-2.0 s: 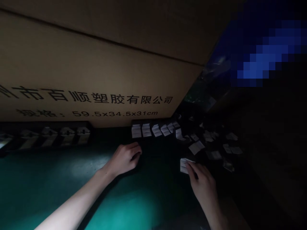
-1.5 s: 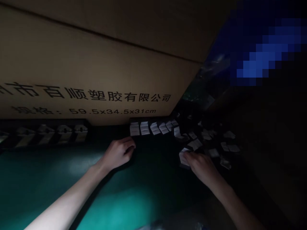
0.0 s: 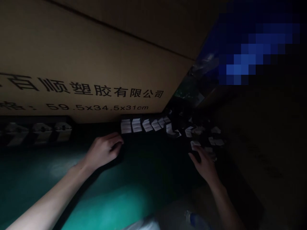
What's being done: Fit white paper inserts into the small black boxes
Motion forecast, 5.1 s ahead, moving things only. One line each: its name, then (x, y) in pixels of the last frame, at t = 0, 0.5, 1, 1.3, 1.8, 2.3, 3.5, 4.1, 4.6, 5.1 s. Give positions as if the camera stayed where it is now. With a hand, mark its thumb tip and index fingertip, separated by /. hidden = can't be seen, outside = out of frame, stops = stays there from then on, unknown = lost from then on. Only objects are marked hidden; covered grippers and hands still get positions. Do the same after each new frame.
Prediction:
small black box: hidden hidden hidden hidden hidden (87, 130) (131, 138) (207, 149) (206, 151) (217, 139)
left hand: (118, 142)/(123, 145) (119, 142)/(123, 144) (120, 142)/(124, 144) (120, 142)/(124, 145) (122, 144)/(127, 145) (126, 151)/(136, 143) (130, 148)/(127, 153) (130, 147)/(127, 152) (130, 147)/(128, 151) (130, 147)/(128, 149)
right hand: (191, 154)/(191, 148) (205, 149)/(205, 144) (212, 148)/(213, 148) (209, 146)/(209, 143) (204, 154)/(203, 156) (81, 141)/(81, 143) (132, 146)/(132, 144) (217, 147)/(212, 144) (214, 146)/(208, 146) (222, 130)/(229, 131)

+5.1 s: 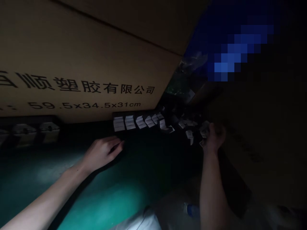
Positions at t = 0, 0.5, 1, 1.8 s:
small black box: (206, 132) (152, 138) (72, 132) (72, 137)
left hand: (123, 144)/(121, 148) (124, 147)/(123, 151) (122, 151)/(126, 148) (60, 163)/(68, 154)
right hand: (211, 123)/(217, 123) (154, 128)/(159, 127) (68, 126)/(71, 121) (120, 146)/(114, 144)

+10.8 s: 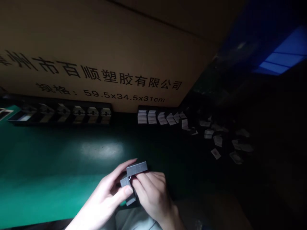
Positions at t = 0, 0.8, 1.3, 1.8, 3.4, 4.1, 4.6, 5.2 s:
small black box: (132, 182) (98, 148) (135, 132) (132, 128) (132, 127) (132, 126) (125, 121) (129, 123)
white paper insert: hidden hidden hidden hidden hidden (201, 131) (166, 124) (141, 122)
left hand: (133, 183)/(135, 161) (110, 152)/(95, 132) (139, 112)/(137, 118) (132, 121)/(132, 118) (129, 116)/(133, 112) (132, 119)/(132, 116) (122, 109)/(124, 107) (127, 126)/(133, 107)
right hand: (137, 178)/(133, 187) (203, 146)/(203, 142) (157, 145)/(156, 134) (136, 139)/(136, 141) unknown

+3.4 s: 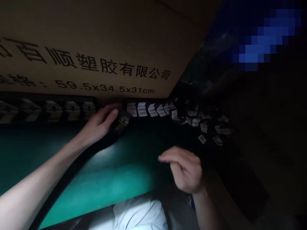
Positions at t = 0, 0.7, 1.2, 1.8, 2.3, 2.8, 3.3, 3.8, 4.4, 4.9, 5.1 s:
small black box: (121, 122) (122, 120) (113, 116) (117, 118) (121, 120) (123, 119) (123, 120) (124, 122) (120, 119) stops
white paper insert: hidden (189, 121) (156, 116) (130, 116) (124, 120) (121, 122) (122, 124) (123, 125) (118, 117) (119, 118) (120, 119)
left hand: (117, 110)/(120, 106) (120, 114)/(120, 110) (108, 102)/(110, 101) (115, 121)/(120, 101) (123, 120)/(121, 105) (127, 124)/(127, 106) (122, 124)/(127, 106) (120, 126)/(128, 108) (118, 122)/(123, 107) (118, 124)/(124, 109) (119, 125)/(125, 109)

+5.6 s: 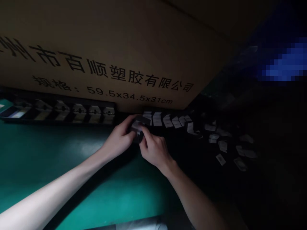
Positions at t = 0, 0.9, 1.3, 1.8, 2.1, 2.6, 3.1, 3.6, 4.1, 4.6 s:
left hand: (135, 132)/(141, 117) (137, 128)/(141, 114) (133, 130)/(139, 111) (134, 129)/(140, 115) (136, 131)/(141, 117) (137, 134)/(143, 122) (135, 133)/(142, 121) (135, 134)/(143, 120) (134, 132)/(141, 115) (134, 133)/(141, 116)

